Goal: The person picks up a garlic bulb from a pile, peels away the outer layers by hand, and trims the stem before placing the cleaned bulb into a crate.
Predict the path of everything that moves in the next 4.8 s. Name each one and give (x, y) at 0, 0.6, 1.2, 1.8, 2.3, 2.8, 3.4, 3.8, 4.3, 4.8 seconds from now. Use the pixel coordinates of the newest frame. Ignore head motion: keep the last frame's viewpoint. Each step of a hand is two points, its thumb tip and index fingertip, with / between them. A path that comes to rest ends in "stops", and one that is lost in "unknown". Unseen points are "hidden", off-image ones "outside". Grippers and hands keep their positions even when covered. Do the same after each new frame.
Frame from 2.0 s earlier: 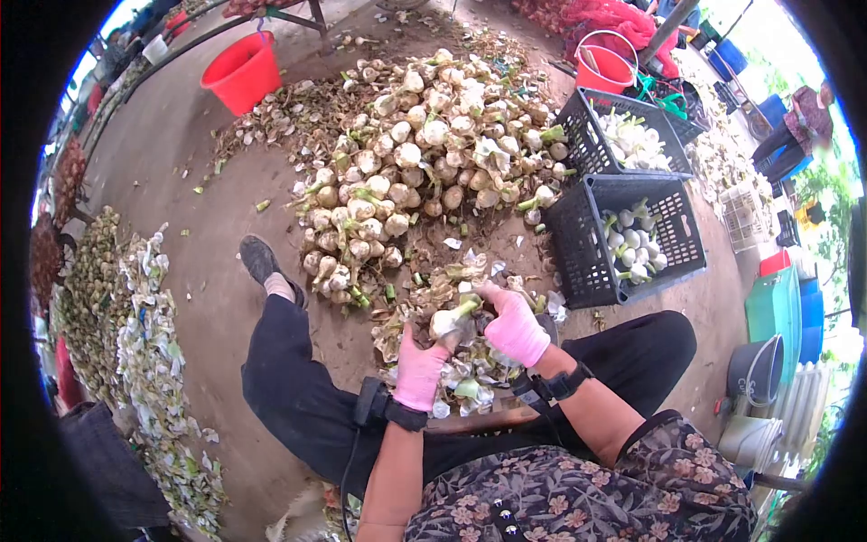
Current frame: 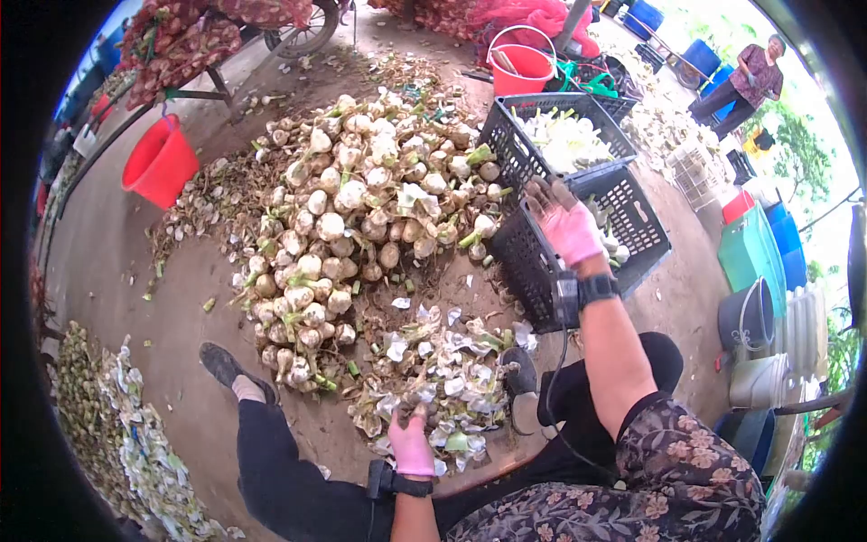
garlic bulb: (477, 251) (446, 291) (392, 409) (394, 419) (413, 412) (423, 421) (418, 416) (433, 426) stops
left hand: (420, 412)/(410, 398) (428, 399)/(418, 385) (413, 418)/(378, 399) (414, 425)/(380, 407) (398, 418)/(402, 407) (427, 434)/(415, 406) (420, 423)/(412, 402) (418, 427)/(433, 412) stops
right hand: (551, 196)/(541, 187) (448, 283)/(445, 279) (393, 395)/(386, 381) (400, 414)/(386, 393) (432, 400)/(413, 385) (435, 376)/(418, 358) (446, 407)/(428, 398) (448, 374)/(436, 370) (457, 409)/(435, 405) (456, 418)/(431, 408)

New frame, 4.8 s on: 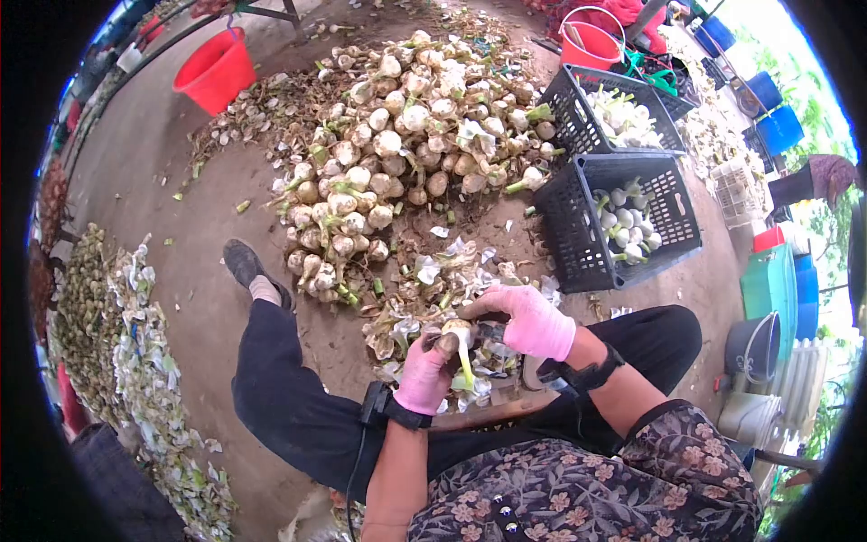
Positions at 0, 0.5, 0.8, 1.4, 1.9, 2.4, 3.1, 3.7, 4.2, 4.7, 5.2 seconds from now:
garlic bulb: (532, 178) (532, 178) (532, 178) (532, 178) (532, 178) (516, 180) (449, 329) (468, 337) (468, 323) (472, 334) (459, 336)
left hand: (450, 338)/(459, 324) (482, 359)/(480, 337) (478, 349)/(461, 322) (473, 333)/(453, 320) (456, 332)/(441, 315) (456, 325)/(447, 314) (466, 335)/(435, 306) (480, 352)/(457, 325) (449, 323)/(457, 309) (484, 349)/(468, 319) (471, 356)/(445, 313)
right hand: (487, 331)/(465, 315) (484, 315)/(477, 309) (491, 313)/(471, 297) (478, 335)/(455, 299) (553, 147)/(553, 137) (514, 186)/(513, 182) (452, 306)/(453, 295) (482, 325)/(472, 304) (488, 320)/(480, 298) (492, 309)/(479, 288) (495, 324)/(485, 295)

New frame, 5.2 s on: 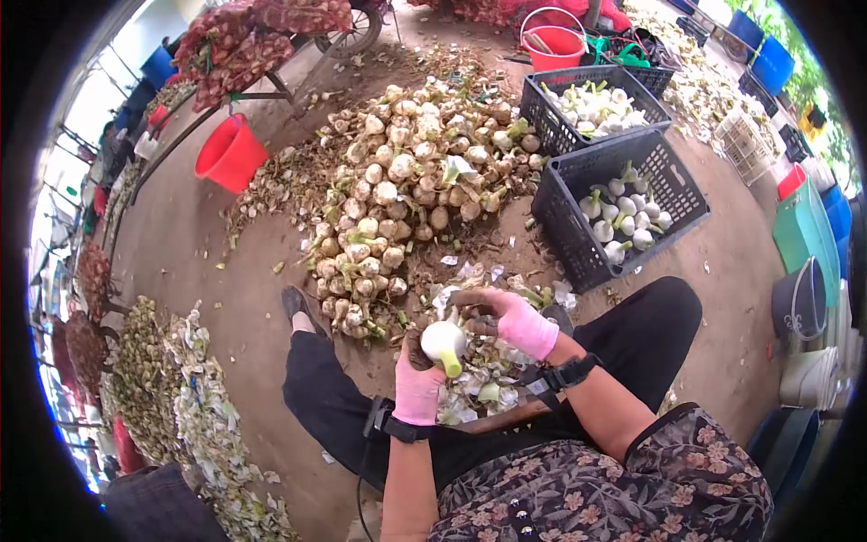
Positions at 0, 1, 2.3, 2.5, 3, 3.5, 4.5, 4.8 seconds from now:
garlic bulb: hidden hidden (352, 269) (361, 276) (428, 331) (427, 338) (430, 345) (446, 344)
left hand: (456, 358)/(431, 325) (427, 336)/(430, 327) (417, 343)/(407, 335) (416, 345)/(405, 335) (433, 348)/(409, 329) (434, 351)/(413, 330) (443, 356)/(435, 343) (448, 366)/(433, 337)
right hand: (469, 327)/(457, 304) (467, 353)/(439, 316) (360, 276)/(352, 264) (367, 285)/(361, 272) (436, 312)/(438, 306) (436, 329)/(430, 315) (457, 329)/(445, 304) (476, 331)/(461, 308)

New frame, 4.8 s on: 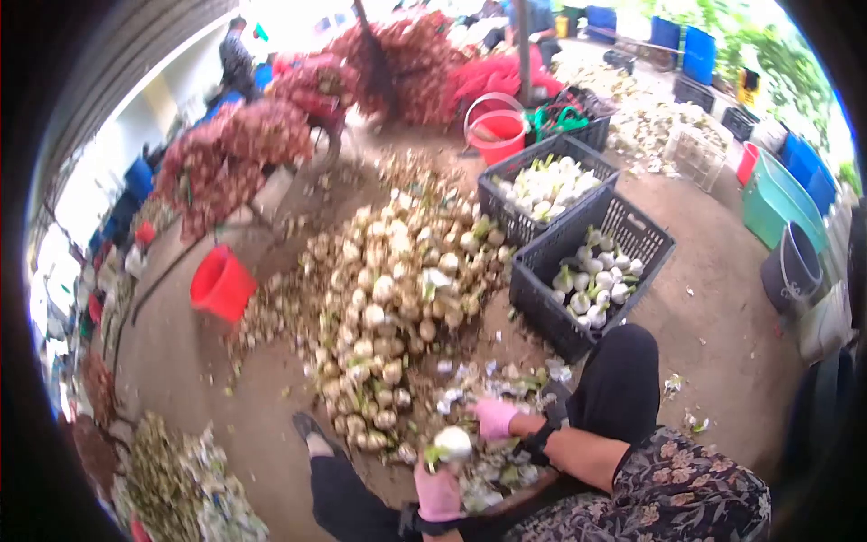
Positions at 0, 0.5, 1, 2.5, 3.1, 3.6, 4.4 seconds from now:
garlic bulb: (452, 443) (428, 448) (425, 451) (558, 275) hidden hidden hidden
garlic bulb: hidden hidden hidden hidden (388, 374) (430, 438) (422, 449)
left hand: (458, 461)/(440, 439) (434, 458)/(422, 439) (422, 460)/(415, 441) (438, 444)/(435, 436) (441, 443)/(438, 445) (437, 438)/(425, 439) (431, 453)/(408, 444)
right hand: (480, 425)/(462, 408) (456, 433)/(433, 431) (446, 432)/(423, 427) (558, 283)/(547, 281) (393, 380)/(390, 367) (433, 443)/(424, 425) (426, 440)/(420, 431)

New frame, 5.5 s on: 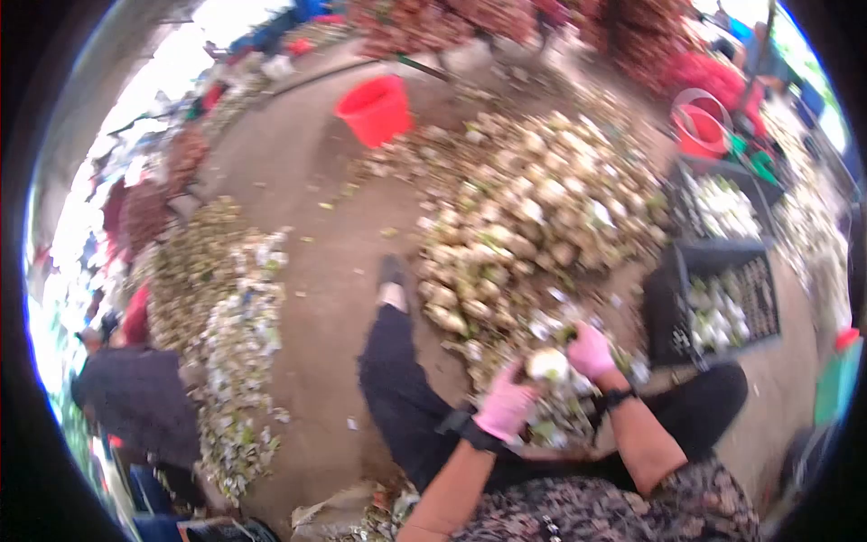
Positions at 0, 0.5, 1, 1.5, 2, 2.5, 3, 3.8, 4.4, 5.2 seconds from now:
garlic bulb: (547, 366) (528, 360) (534, 368) (536, 368) (541, 368) (684, 299) hidden hidden hidden hidden
garlic bulb: hidden hidden hidden hidden hidden hidden (499, 313) (519, 348) (521, 362) (519, 352)
left hand: (549, 380)/(539, 353) (529, 371)/(525, 351) (519, 370)/(535, 356) (539, 377)/(531, 350) (549, 371)/(530, 346) (533, 372)/(516, 351) (510, 361)/(491, 354) (531, 362)/(512, 334) (531, 376)/(513, 350) (507, 351)/(514, 341)
right hand: (573, 344)/(567, 331) (561, 361)/(546, 345) (550, 353)/(547, 343) (573, 353)/(560, 338) (574, 361)/(568, 342) (672, 313)/(668, 301) (514, 325)/(505, 309) (531, 344)/(533, 327) (538, 357)/(539, 347) (547, 355)/(544, 346)

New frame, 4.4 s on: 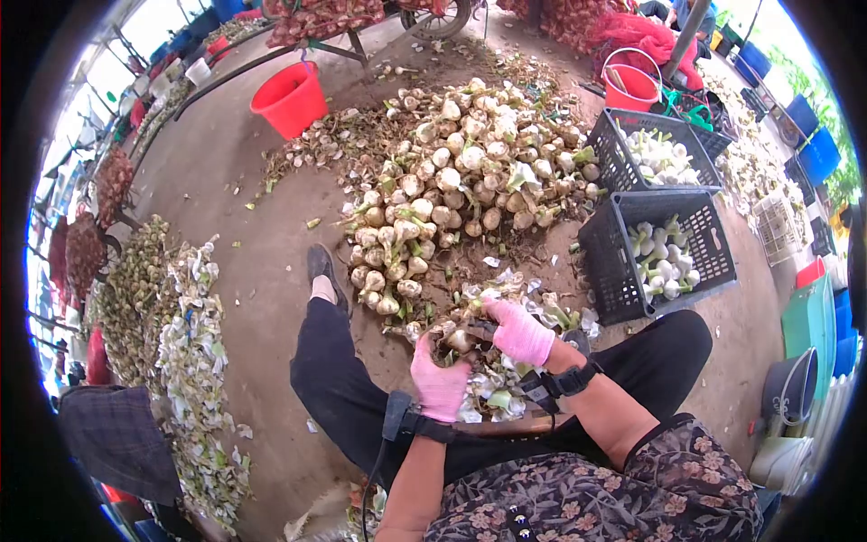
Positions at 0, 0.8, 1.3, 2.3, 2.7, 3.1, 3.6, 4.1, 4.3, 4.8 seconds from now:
garlic bulb: (457, 339) (453, 329) (471, 336) (465, 342) (553, 210) hidden hidden hidden hidden hidden
garlic bulb: (413, 331) (413, 331) (413, 331) (413, 331) (409, 333) (416, 340) (465, 319) (473, 337) stops
left hand: (470, 352)/(446, 327) (439, 330)/(446, 317) (462, 347)/(467, 325) (464, 342)/(460, 328) (424, 330)/(413, 332) (417, 329)/(419, 342) (483, 323)/(462, 306) (490, 351)/(465, 329) (489, 354)/(465, 331) (443, 330)/(469, 326)
right hand: (473, 331)/(473, 321) (483, 328)/(478, 319) (511, 313)/(495, 287) (502, 337)/(473, 309) (561, 225)/(547, 218) (520, 255)/(519, 248) (473, 313)/(477, 299) (480, 334)/(485, 322) (483, 334)/(483, 318) (497, 333)/(486, 320)

